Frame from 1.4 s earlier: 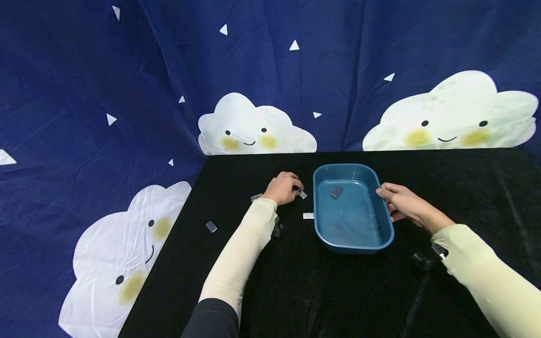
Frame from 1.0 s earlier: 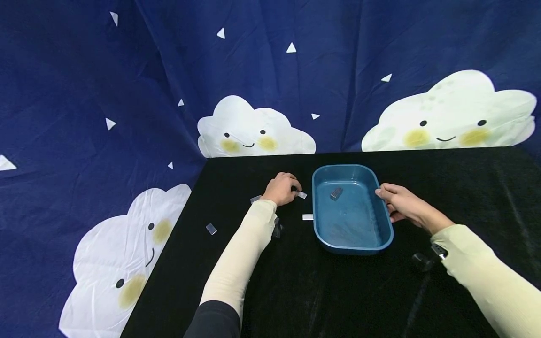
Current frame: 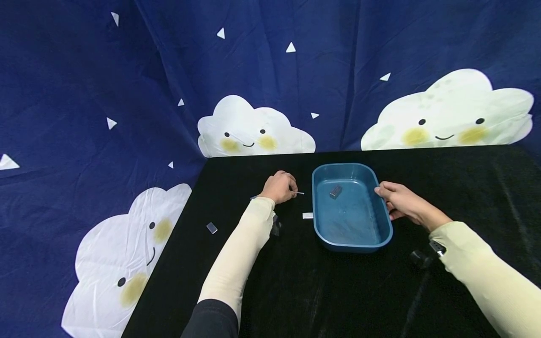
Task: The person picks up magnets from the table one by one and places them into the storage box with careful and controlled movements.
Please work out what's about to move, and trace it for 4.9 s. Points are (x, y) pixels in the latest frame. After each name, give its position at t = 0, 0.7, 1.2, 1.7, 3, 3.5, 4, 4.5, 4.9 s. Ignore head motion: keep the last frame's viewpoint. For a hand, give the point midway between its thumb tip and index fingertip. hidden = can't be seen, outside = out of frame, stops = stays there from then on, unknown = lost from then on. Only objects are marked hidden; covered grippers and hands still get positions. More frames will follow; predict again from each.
small silver rectangular magnet: (300, 193) (292, 187) (287, 182) (283, 181) (301, 178) (314, 179) (327, 182) (341, 185) (353, 183)
left hand: (297, 194) (291, 188) (286, 185) (282, 185) (298, 179) (311, 180) (325, 182) (338, 185) (351, 184)

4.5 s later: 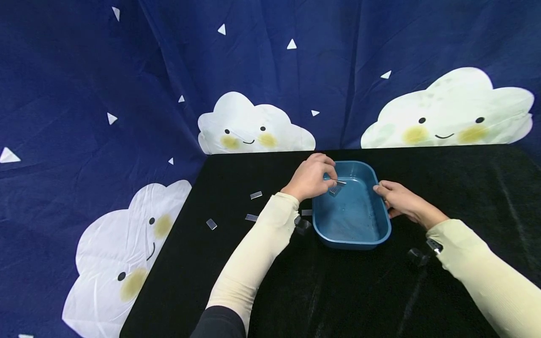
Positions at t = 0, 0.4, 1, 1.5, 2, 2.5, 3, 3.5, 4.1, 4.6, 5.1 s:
small silver rectangular magnet: (341, 182) (353, 180) (362, 186) (363, 196) (361, 201) hidden hidden hidden (331, 186) stops
left hand: (337, 182) (350, 182) (360, 187) (360, 196) (359, 199) (354, 197) (352, 193) (346, 183) (333, 173) (315, 172) (301, 182)

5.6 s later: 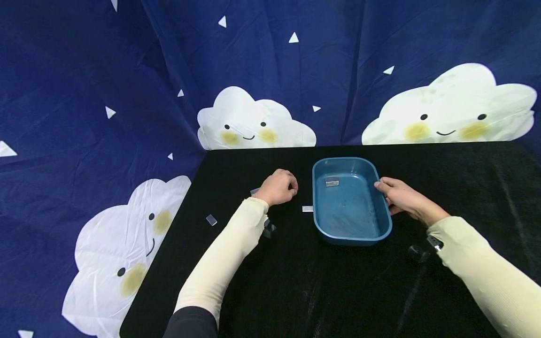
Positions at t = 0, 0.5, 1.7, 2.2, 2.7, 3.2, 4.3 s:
small silver rectangular magnet: (308, 208) (308, 208) (308, 206) (299, 199) (291, 187) (302, 177) (345, 174)
left hand: (298, 191) (303, 199) (306, 210) (295, 204) (288, 193) (299, 182) (340, 179)

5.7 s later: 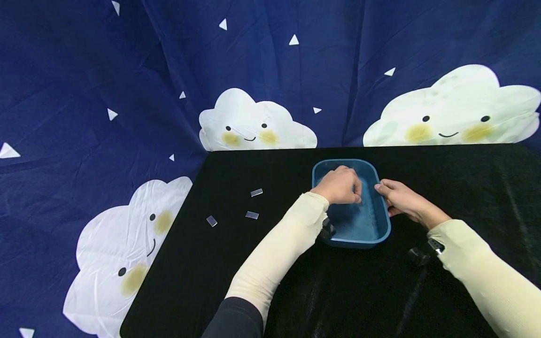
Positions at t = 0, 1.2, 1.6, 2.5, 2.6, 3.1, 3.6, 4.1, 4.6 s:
small silver rectangular magnet: (358, 200) (356, 218) stops
left hand: (360, 201) (346, 188) (333, 181) (285, 181) (280, 182) (259, 182) (250, 187) (253, 190) (256, 194)

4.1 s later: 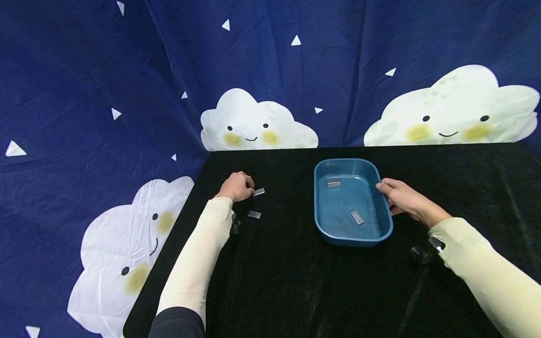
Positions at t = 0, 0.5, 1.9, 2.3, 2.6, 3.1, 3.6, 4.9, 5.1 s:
small silver rectangular magnet: (259, 192) (259, 191) (263, 176) (278, 167) (287, 166) (301, 166) (324, 166) hidden hidden
left hand: (255, 190) (257, 194) (260, 179) (275, 171) (284, 168) (299, 166) (320, 167) (337, 194) (335, 196)

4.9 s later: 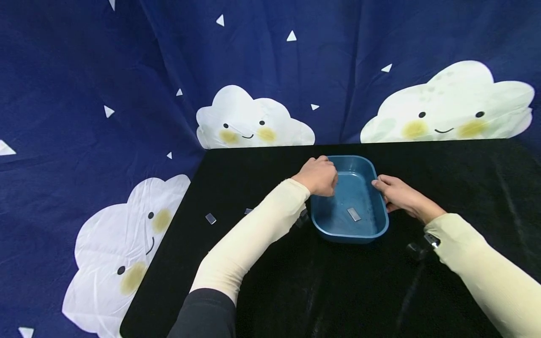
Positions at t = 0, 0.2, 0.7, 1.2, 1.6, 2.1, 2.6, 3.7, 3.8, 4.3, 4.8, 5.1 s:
small silver rectangular magnet: hidden hidden hidden (325, 205) (327, 216) stops
left hand: (334, 191) (331, 193) (330, 197) (327, 195) (324, 192) (322, 184) (301, 174) (245, 187) (242, 188) (224, 199) (208, 209) (208, 212)

